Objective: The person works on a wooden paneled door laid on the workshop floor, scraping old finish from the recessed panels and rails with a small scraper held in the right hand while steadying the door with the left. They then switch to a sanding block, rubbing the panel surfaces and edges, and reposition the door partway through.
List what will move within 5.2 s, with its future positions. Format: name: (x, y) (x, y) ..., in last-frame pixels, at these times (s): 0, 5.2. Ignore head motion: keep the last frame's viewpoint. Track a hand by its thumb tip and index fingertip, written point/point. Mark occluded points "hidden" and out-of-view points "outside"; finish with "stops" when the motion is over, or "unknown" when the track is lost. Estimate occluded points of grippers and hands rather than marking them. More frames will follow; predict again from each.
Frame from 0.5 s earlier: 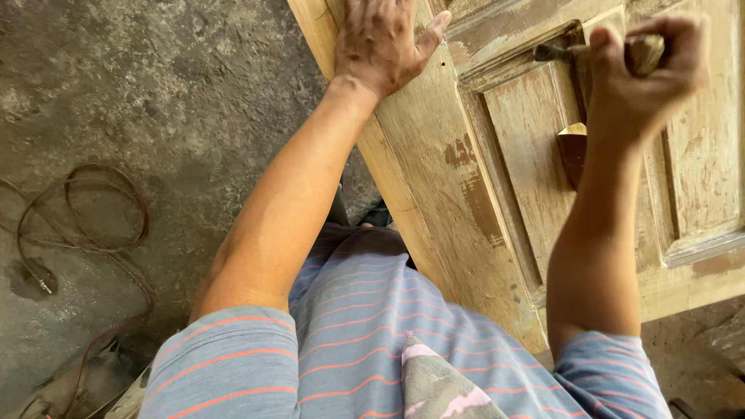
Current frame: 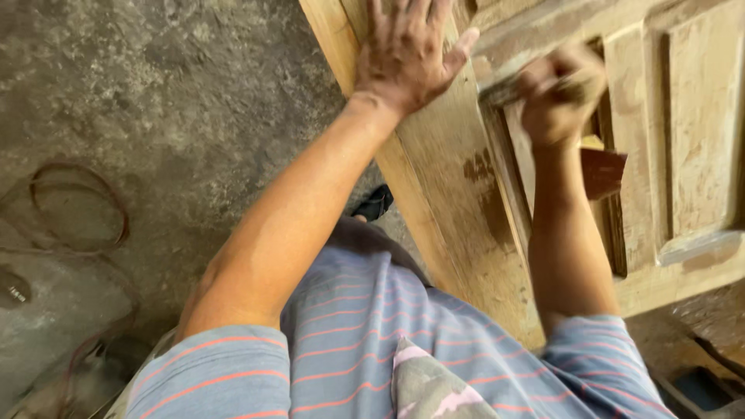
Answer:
wooden-handled scraper: (538, 87) (653, 299)
right hand: (583, 42)/(586, 65) (619, 273)/(637, 276)

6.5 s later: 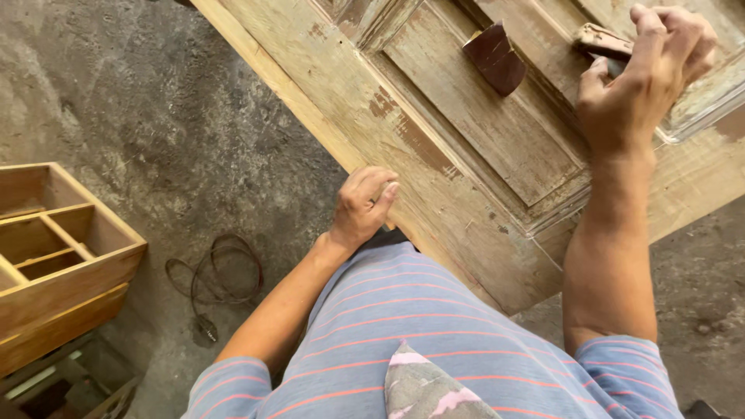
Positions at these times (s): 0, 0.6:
wooden-handled scraper: (620, 49) (597, 63)
folded sandpaper piece: (495, 58) (439, 204)
left hand: (396, 186)/(393, 179) (303, 245)/(319, 207)
right hand: (607, 69)/(623, 29) (444, 210)/(450, 208)

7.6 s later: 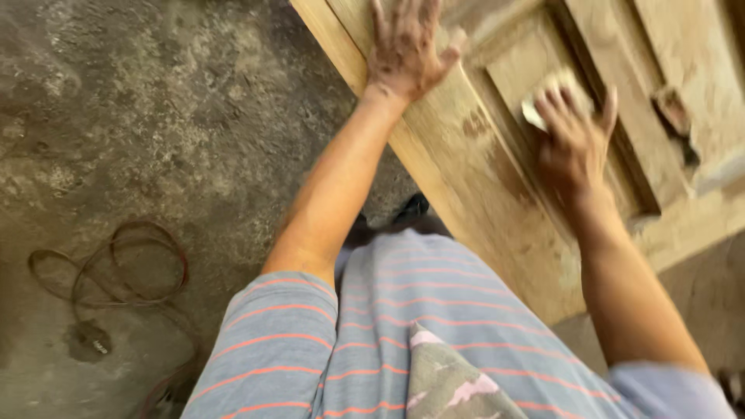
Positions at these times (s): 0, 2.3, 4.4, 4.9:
folded sandpaper piece: (552, 100) (590, 228) (578, 210) (539, 153)
right hand: (543, 100)/(533, 78) (575, 226)/(571, 207) (556, 197)/(554, 172) (530, 167)/(533, 141)

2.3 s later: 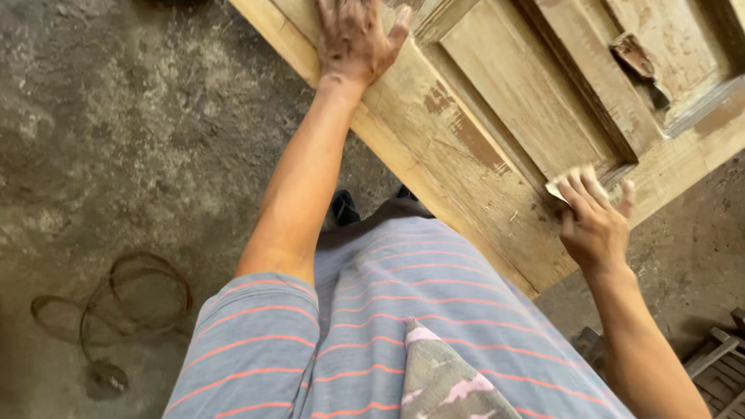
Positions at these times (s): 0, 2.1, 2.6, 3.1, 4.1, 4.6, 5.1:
folded sandpaper piece: (573, 186) (557, 170) (510, 118) (501, 92) (467, 76) (484, 115) (513, 191)
right hand: (558, 186)/(551, 167) (534, 159)/(528, 134) (504, 134)/(502, 106) (506, 126)/(504, 89) (572, 218)/(603, 231) (553, 223)/(583, 245) (551, 229)/(587, 248)

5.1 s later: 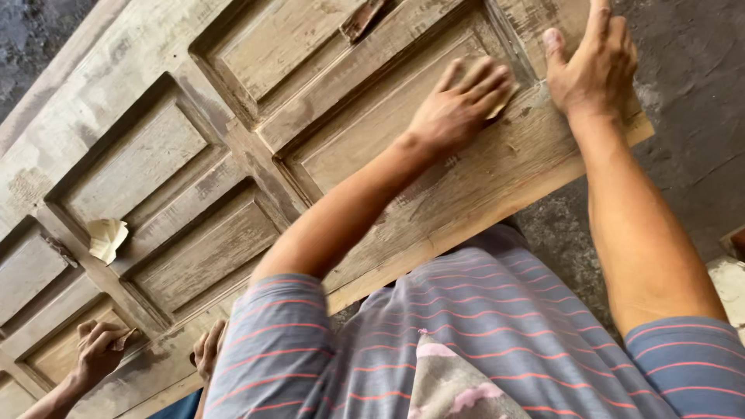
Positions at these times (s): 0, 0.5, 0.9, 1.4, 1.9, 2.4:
folded sandpaper piece: (491, 93) (462, 89) (440, 85) (463, 61) (476, 58) (472, 111)
left hand: (467, 129)/(493, 93) (458, 104)/(477, 71) (455, 100)/(468, 66) (457, 83)/(472, 45) (452, 97)/(490, 65) (460, 136)/(486, 107)
right hand: (557, 43)/outside (557, 40)/outside (553, 46)/outside (555, 43)/outside (552, 38)/outside (564, 41)/(595, 11)

